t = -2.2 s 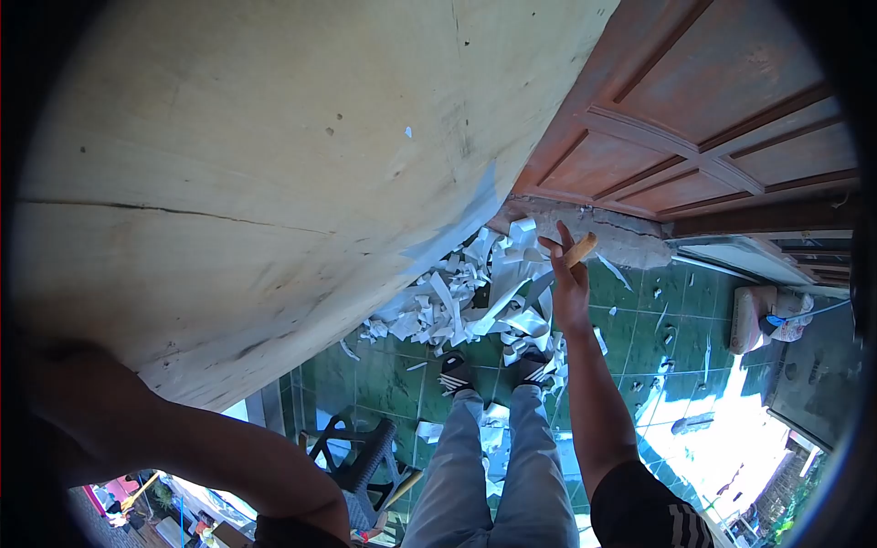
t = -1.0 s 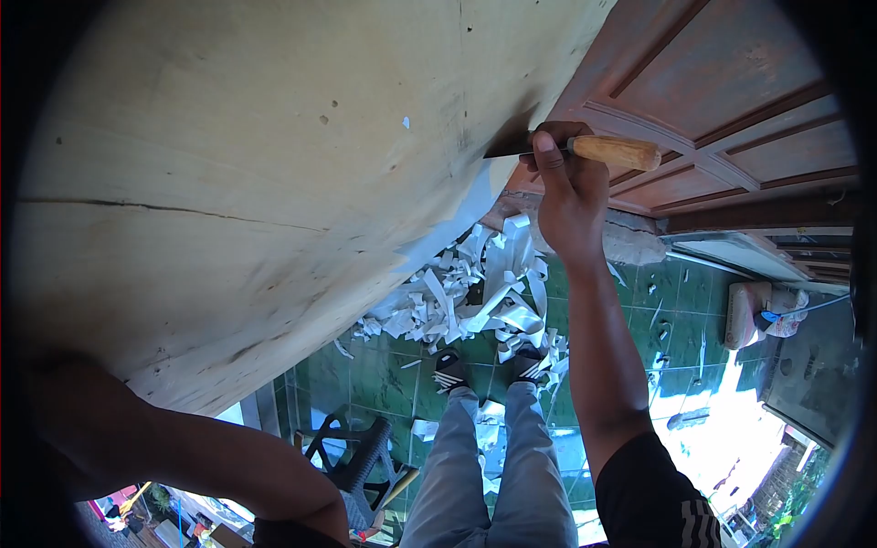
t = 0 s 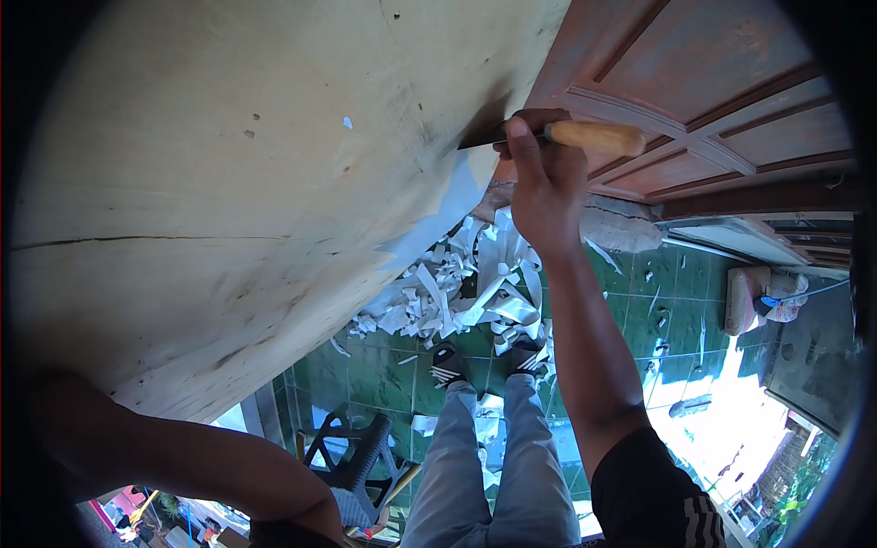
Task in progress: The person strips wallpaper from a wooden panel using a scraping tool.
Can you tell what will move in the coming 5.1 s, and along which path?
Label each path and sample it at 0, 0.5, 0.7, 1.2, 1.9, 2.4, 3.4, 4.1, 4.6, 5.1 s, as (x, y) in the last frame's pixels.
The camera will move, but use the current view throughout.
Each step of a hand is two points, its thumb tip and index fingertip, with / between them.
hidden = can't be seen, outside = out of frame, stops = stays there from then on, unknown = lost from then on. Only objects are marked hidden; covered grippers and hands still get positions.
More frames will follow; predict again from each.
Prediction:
wooden-handled scraper: (555, 133) (556, 132) (556, 132) (536, 138) (526, 142) (531, 137) (534, 133) (519, 146) (519, 145) (524, 126)
right hand: (519, 120)/(516, 127) (515, 118)/(517, 125) (515, 119)/(517, 127) (495, 128)/(498, 137) (487, 126)/(491, 133) (492, 118)/(496, 123) (492, 115)/(494, 121) (481, 129)/(488, 125) (469, 129)/(475, 129) (483, 111)/(488, 116)

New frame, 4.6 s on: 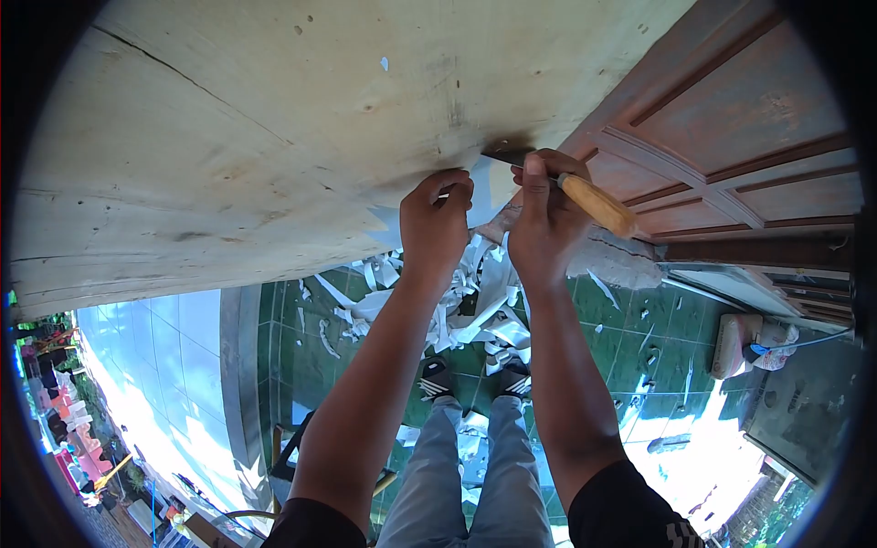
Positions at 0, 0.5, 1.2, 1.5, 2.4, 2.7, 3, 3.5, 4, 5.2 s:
wooden-handled scraper: (566, 182) (576, 165) (562, 181) (563, 184) (588, 195) (603, 196) (626, 201) (629, 188) (633, 177) (643, 160)
left hand: (467, 185)/(467, 176) (453, 192)/(450, 185) (432, 229)/(430, 221) (230, 212)/(210, 191) unknown
right hand: (521, 159)/(525, 159) (540, 144)/(541, 149) (528, 159)/(530, 159) (529, 161)/(533, 160) (547, 175)/(550, 176) (571, 186)/(573, 185) (594, 196)/(598, 195) (599, 194)/(595, 191) (608, 193)/(602, 180) (623, 182)/(606, 166)

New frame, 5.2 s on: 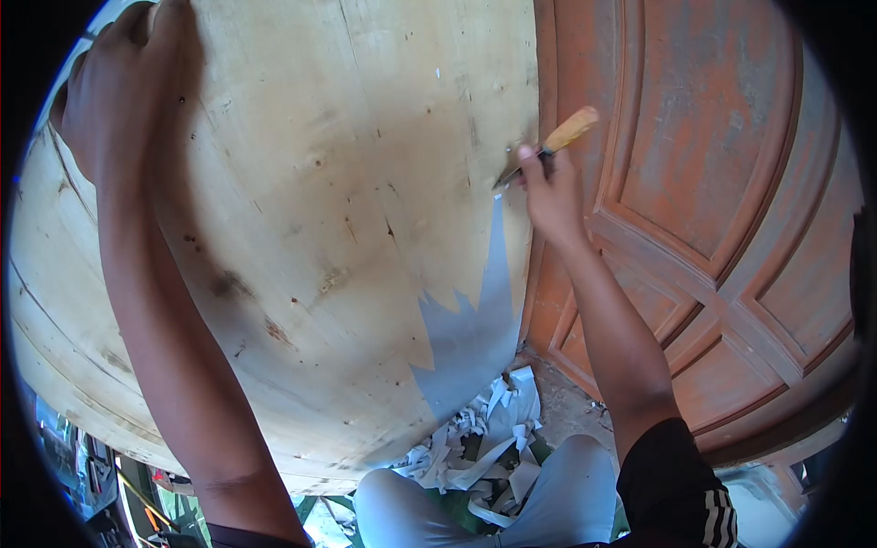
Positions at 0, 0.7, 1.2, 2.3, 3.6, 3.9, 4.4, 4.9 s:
wooden-handled scraper: (548, 147) (558, 163) (565, 178) (553, 173) (547, 176) (547, 175) (541, 223) (533, 223)
left hand: (177, 2)/(133, 8) (148, 24)/(126, 41) (152, 20)/(130, 41) (151, 19)/(137, 40) (151, 23)/(139, 43) (155, 29)/(133, 39) (193, 118)/(172, 83) (141, 38)/(123, 36)
right hand: (520, 147)/(526, 158) (529, 167)/(533, 175) (540, 174)/(543, 183) (529, 169)/(535, 179) (521, 171)/(529, 180) (522, 175)/(529, 182) (512, 208)/(506, 228) (501, 221)/(499, 226)

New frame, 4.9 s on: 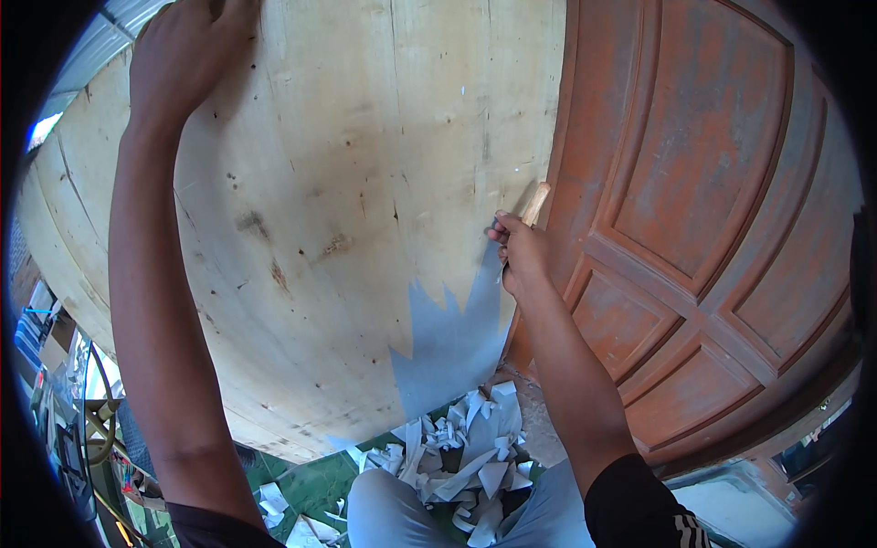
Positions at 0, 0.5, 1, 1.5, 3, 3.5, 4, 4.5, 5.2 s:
wooden-handled scraper: (528, 219) (527, 270) (526, 325) (521, 356) hidden hidden (568, 425) (541, 354) (520, 235)
long grey wallpaper strip: (489, 267) (498, 251) (496, 288) (493, 315) hidden hidden hidden hidden hidden
left hand: outside (256, 6)/outside (253, 1)/outside (304, 22)/outside unknown
right hand: (499, 214)/(496, 219) (502, 265)/(499, 268) (504, 321)/(501, 324) (501, 357)/(498, 361) unknown

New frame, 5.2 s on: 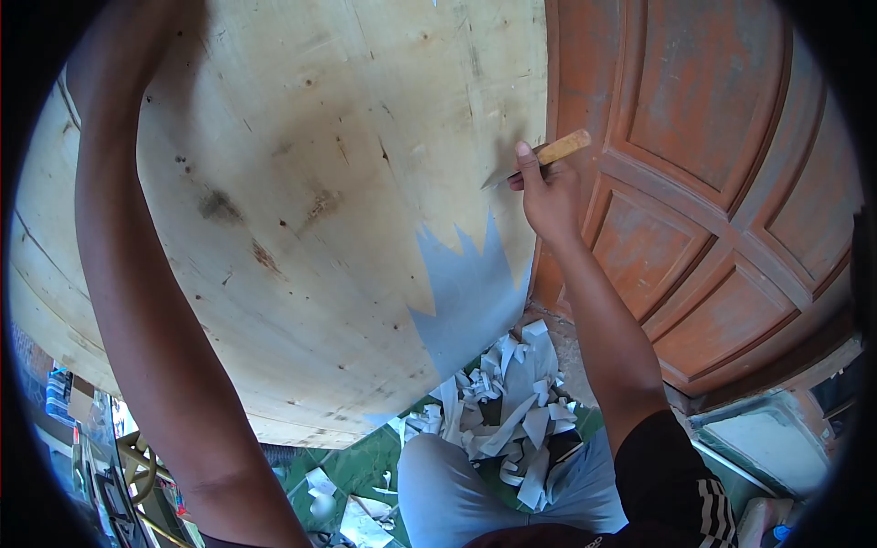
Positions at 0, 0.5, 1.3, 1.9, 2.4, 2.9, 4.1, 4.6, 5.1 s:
wooden-handled scraper: (540, 159) (536, 164) (533, 173) (528, 177) (528, 177) (521, 214) (539, 299) (557, 343) (581, 377)
grey wallpaper strip: (493, 249) (493, 249) (493, 249) (493, 249) (493, 249) (494, 247) (502, 270) (514, 301) (534, 334)
right hand: (514, 148)/(517, 169) (510, 153)/(517, 177) (511, 162)/(515, 185) (507, 161)/(514, 183) (506, 169)/(512, 190) (493, 210)/(496, 227) (521, 301)/(519, 308) (541, 347)/(541, 353) (573, 389)/(579, 392)

